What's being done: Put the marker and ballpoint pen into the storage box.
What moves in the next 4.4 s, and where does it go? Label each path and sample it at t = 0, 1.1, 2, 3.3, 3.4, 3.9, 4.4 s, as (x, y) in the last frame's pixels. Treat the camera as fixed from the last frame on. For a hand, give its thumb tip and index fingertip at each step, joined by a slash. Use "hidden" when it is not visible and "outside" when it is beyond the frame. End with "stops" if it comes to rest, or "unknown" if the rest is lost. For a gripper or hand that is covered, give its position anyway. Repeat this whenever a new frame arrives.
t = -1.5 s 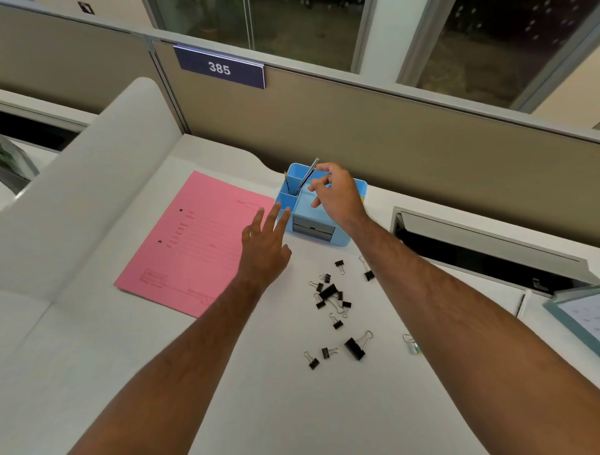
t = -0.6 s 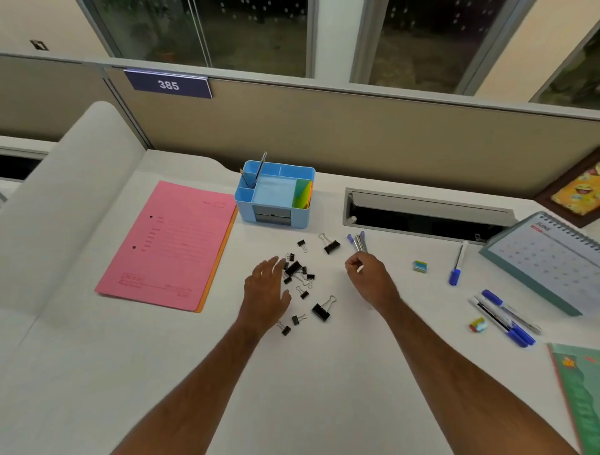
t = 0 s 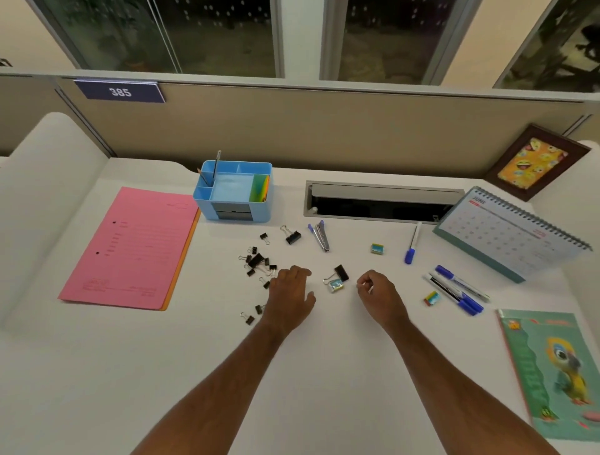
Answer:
white marker with blue cap: (412, 244) (412, 244) (415, 262) (285, 261) (278, 261) (244, 223) (239, 153)
black marker with blue cap: (452, 294) (446, 296) (458, 280) (287, 158) (278, 160) (265, 172) (265, 172)
left hand: (311, 293)/(308, 275) (415, 283)/(414, 268) (401, 275)/(402, 265) (274, 262)/(272, 257) (266, 262)/(265, 257) (231, 223)/(228, 216) (229, 141)/(230, 134)
right hand: (362, 284)/(361, 285) (452, 305)/(456, 299) (458, 288)/(465, 284) (286, 158)/(288, 156) (278, 159)/(280, 157) (278, 166)/(277, 164) (313, 185)/(309, 192)

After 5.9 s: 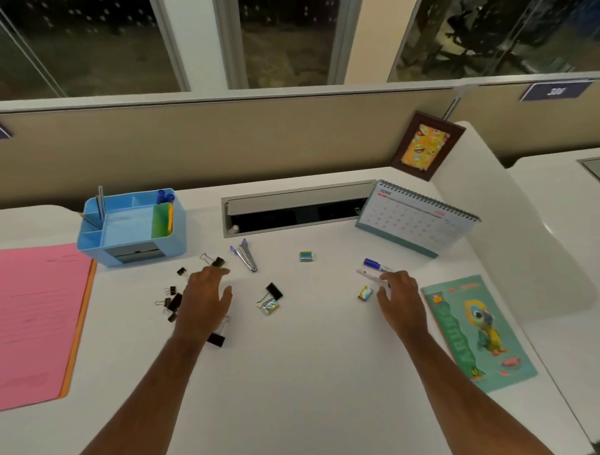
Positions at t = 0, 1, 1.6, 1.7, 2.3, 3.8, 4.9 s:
white marker with blue cap: (370, 276) (361, 276) (276, 272) (259, 270) (108, 185) hidden hidden
clear ballpoint pen with blue cap: (382, 267) (382, 267) (382, 267) (382, 267) (382, 267) (378, 267) (265, 260)
left hand: (227, 291)/(225, 273) (284, 302)/(294, 287) (272, 286)/(264, 274) (255, 281)/(249, 271) (112, 187)/(106, 195) (240, 250)/(240, 237) (263, 260)/(258, 254)
right hand: (383, 292)/(383, 281) (365, 281)/(367, 276) (269, 280)/(267, 273) (254, 280)/(254, 269) (287, 278)/(285, 271) (378, 281)/(382, 265) (271, 262)/(271, 259)

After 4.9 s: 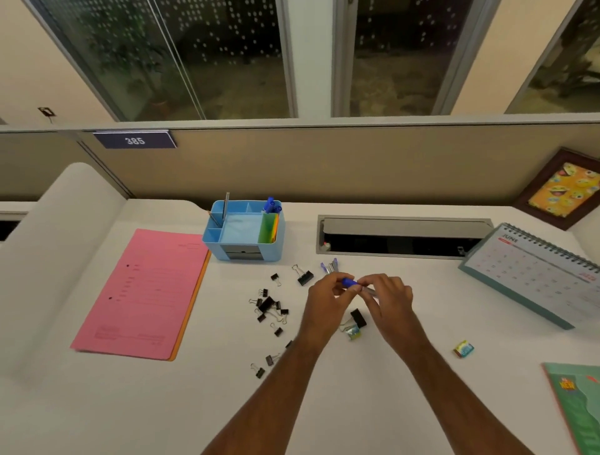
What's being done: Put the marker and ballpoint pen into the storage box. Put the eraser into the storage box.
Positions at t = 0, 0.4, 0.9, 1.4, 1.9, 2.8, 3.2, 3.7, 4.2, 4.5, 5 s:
clear ballpoint pen with blue cap: (358, 286) (267, 220) (251, 193) hidden hidden hidden hidden hidden hidden hidden hidden
eraser in colorful sleeve: (352, 332) (352, 332) (352, 332) (352, 332) (352, 332) (356, 335) (359, 339) (330, 319) (212, 235) (205, 231) hidden
eraser in colorful sleeve: (463, 348) (463, 348) (463, 348) (463, 348) (463, 348) (461, 348) (460, 348) (433, 332) (418, 326) (419, 326) (403, 313)
left hand: (356, 285)/(351, 278) (261, 221)/(259, 210) (243, 185)/(248, 175) (262, 205)/(264, 188) (292, 264)/(289, 246) (349, 347)/(353, 332) (351, 347)/(354, 344) (330, 321)/(330, 311) (212, 237)/(207, 230) (208, 232)/(201, 228) (209, 248)/(197, 239)
right hand: (363, 288)/(362, 286) (387, 301)/(397, 289) (391, 312)/(411, 289) (389, 313)/(412, 289) (389, 314)/(412, 290) (448, 356)/(452, 334) (461, 354)/(459, 345) (429, 338)/(428, 327) (416, 336)/(413, 321) (416, 335)/(415, 321) (397, 321)/(400, 307)

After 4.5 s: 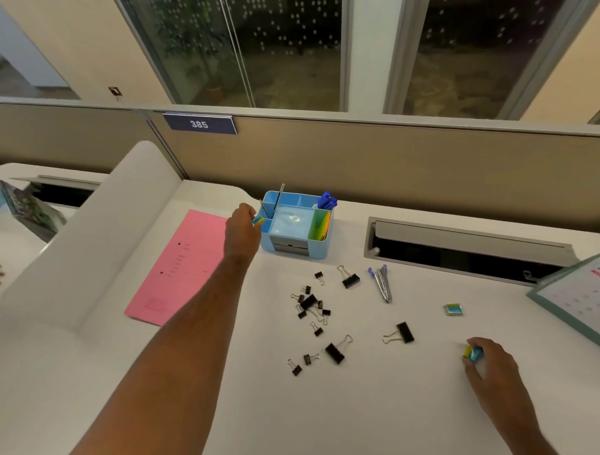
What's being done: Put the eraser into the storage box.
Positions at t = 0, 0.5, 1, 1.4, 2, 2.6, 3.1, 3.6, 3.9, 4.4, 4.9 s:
eraser in colorful sleeve: (473, 353) (456, 336) (348, 265) (274, 220) (265, 230) (265, 230) (265, 230) (265, 230) (265, 230) hidden hidden
eraser in colorful sleeve: (454, 309) (454, 309) (454, 309) (454, 309) (454, 309) (454, 309) (455, 309) (368, 243) (285, 214) (268, 226) (264, 231)
left hand: (261, 222)/(255, 217) (259, 238)/(249, 228) (287, 294)/(273, 276) (286, 294)/(273, 276) (285, 294)/(273, 275) (285, 297)/(274, 280) (286, 296)/(275, 278) (285, 296)/(274, 278) (285, 295)/(273, 276) (284, 294)/(273, 276) (279, 297)/(273, 278)
right hand: (470, 362)/(470, 347) (450, 343)/(455, 329) (340, 273)/(345, 260) (269, 228)/(274, 216) (263, 233)/(265, 218) (391, 300)/(397, 289) (442, 307)/(461, 300) (357, 249)/(366, 239) (277, 222)/(284, 205) (259, 231)/(264, 214) (339, 275)/(341, 270)

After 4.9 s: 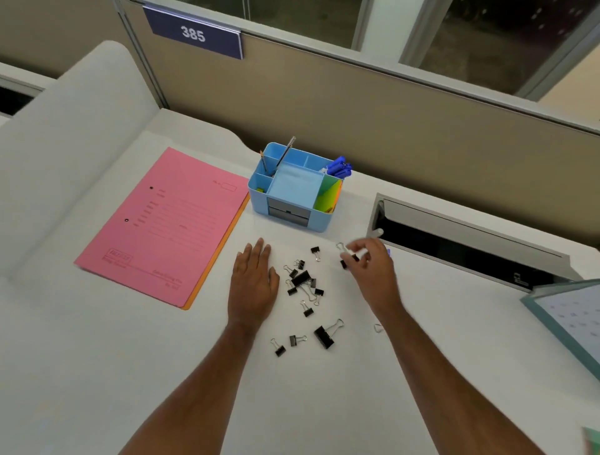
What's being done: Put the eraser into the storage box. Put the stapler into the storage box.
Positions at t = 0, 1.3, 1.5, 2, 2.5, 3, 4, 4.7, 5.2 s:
small silver and blue stapler: (384, 262) (384, 262) (384, 262) (387, 260) (380, 206) (317, 133) (279, 150) (274, 154) (274, 154)
left hand: (270, 269)/(265, 246) (277, 266)/(273, 247) (282, 270)/(275, 249) (279, 264)/(277, 242) stops
right hand: (344, 256)/(348, 250) (413, 314)/(425, 309) (392, 285)/(407, 277) (381, 269)/(391, 259) (370, 214)/(383, 194) (316, 143)/(316, 122) (289, 162)/(273, 150) (296, 153)/(279, 136) (352, 177)/(353, 165)

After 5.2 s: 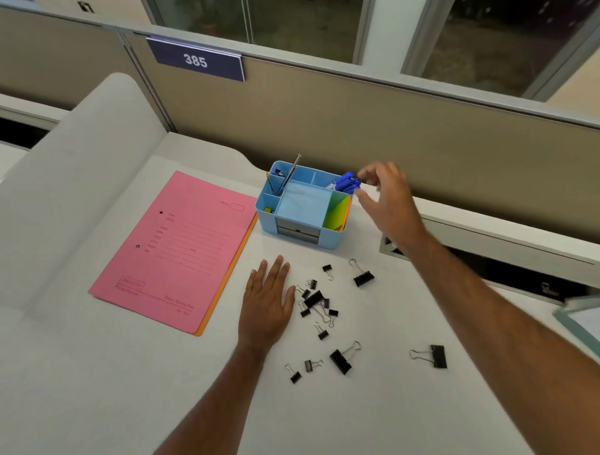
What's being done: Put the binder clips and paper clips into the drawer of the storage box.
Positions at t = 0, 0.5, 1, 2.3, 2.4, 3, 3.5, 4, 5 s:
translucent gray storage box drawer: (297, 229) (297, 229) (298, 230) (295, 234) (294, 236) (292, 240) stops
left hand: (291, 288)/(285, 262) (289, 272)/(286, 259) (296, 235)/(291, 231) (292, 233)/(290, 241) (291, 235)/(289, 242) (287, 243)/(287, 249) (274, 259)/(263, 261) (281, 335)/(281, 334) (291, 370)/(290, 365)
right hand: (361, 193)/(361, 181) (362, 274)/(360, 268) (329, 230)/(317, 207) (329, 217)/(318, 209) (330, 217)/(317, 208) (329, 220)/(314, 206) (329, 228)/(312, 206) (343, 292)/(338, 280) (307, 329)/(306, 319)

